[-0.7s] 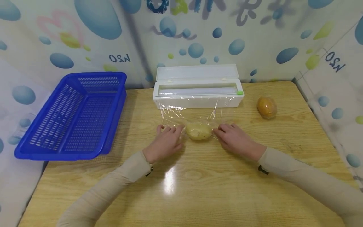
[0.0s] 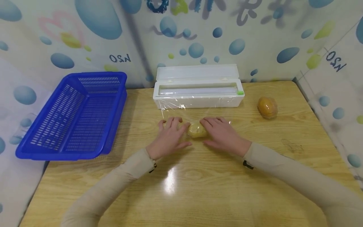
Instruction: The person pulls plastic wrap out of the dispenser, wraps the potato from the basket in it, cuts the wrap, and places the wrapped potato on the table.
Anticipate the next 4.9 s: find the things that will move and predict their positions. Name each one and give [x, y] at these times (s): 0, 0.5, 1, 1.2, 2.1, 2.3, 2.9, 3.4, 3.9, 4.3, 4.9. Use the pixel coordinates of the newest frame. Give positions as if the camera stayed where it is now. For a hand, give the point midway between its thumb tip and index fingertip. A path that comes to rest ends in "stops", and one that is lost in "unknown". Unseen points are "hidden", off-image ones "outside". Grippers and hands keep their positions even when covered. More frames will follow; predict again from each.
yellow potato: [197, 130] [198, 129] [199, 127] [199, 125] [200, 118] [199, 117] [199, 115] [198, 114] stops
left hand: [188, 134] [193, 132] [192, 128] [194, 128] [192, 118] [192, 116] [191, 113] [189, 113] [184, 111] stops
right hand: [199, 131] [197, 131] [199, 128] [199, 126] [201, 118] [201, 116] [201, 115] [202, 114] [204, 112] [204, 112] [206, 111]

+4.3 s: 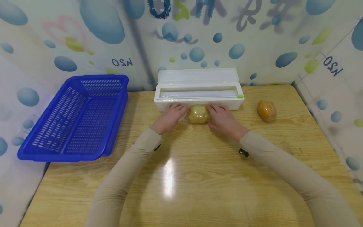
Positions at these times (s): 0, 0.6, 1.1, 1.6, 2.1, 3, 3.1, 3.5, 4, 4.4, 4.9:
left hand: [181, 112] [183, 113] [182, 111] [189, 106] [207, 100] [236, 97] [236, 96] [235, 96] [236, 97] [234, 97] [230, 96]
right hand: [205, 114] [207, 114] [230, 102] [232, 98] stops

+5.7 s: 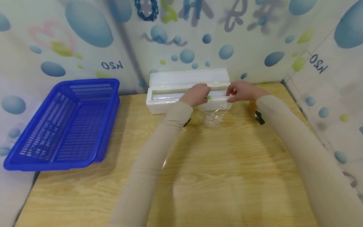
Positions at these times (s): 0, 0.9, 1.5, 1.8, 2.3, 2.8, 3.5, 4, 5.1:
green slide cutter: [209, 97] [181, 99] [151, 100] stops
left hand: [202, 98] [173, 99] [145, 101] [141, 102] [152, 102] [154, 104] [160, 115] [171, 113] [173, 119]
right hand: [226, 99] [224, 99] [223, 100] [223, 100] [223, 100] [222, 104] [210, 113] [204, 109] [204, 117]

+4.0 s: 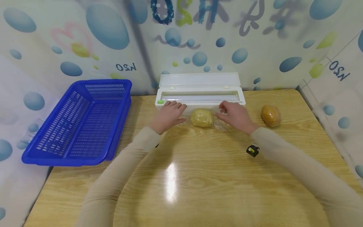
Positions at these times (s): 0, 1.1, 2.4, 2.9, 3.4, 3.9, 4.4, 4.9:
yellow potato: [202, 118] [202, 120] [198, 118] [197, 120] [197, 125] [197, 127] [200, 126] [201, 127]
clear plastic wrap sheet: [202, 117] [202, 120] [197, 118] [195, 121] [192, 126] [197, 127] [200, 127] [202, 128]
left hand: [181, 115] [183, 121] [187, 119] [180, 123] [176, 125] [191, 129] [193, 125] [192, 126]
right hand: [215, 113] [215, 120] [201, 119] [198, 119] [198, 125] [195, 128] [199, 126] [207, 128]

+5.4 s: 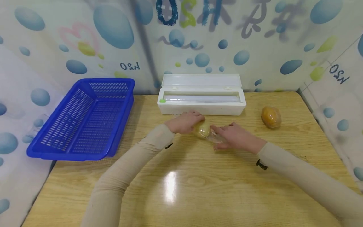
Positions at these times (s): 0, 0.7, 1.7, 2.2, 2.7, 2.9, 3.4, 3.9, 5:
clear plastic wrap sheet: [206, 132] [202, 138] [199, 136] [199, 137] [197, 132] [197, 132] [198, 133] stops
right hand: [210, 137] [206, 140] [202, 143] [198, 141] [198, 143] [198, 142] [198, 142] [197, 141] [198, 132]

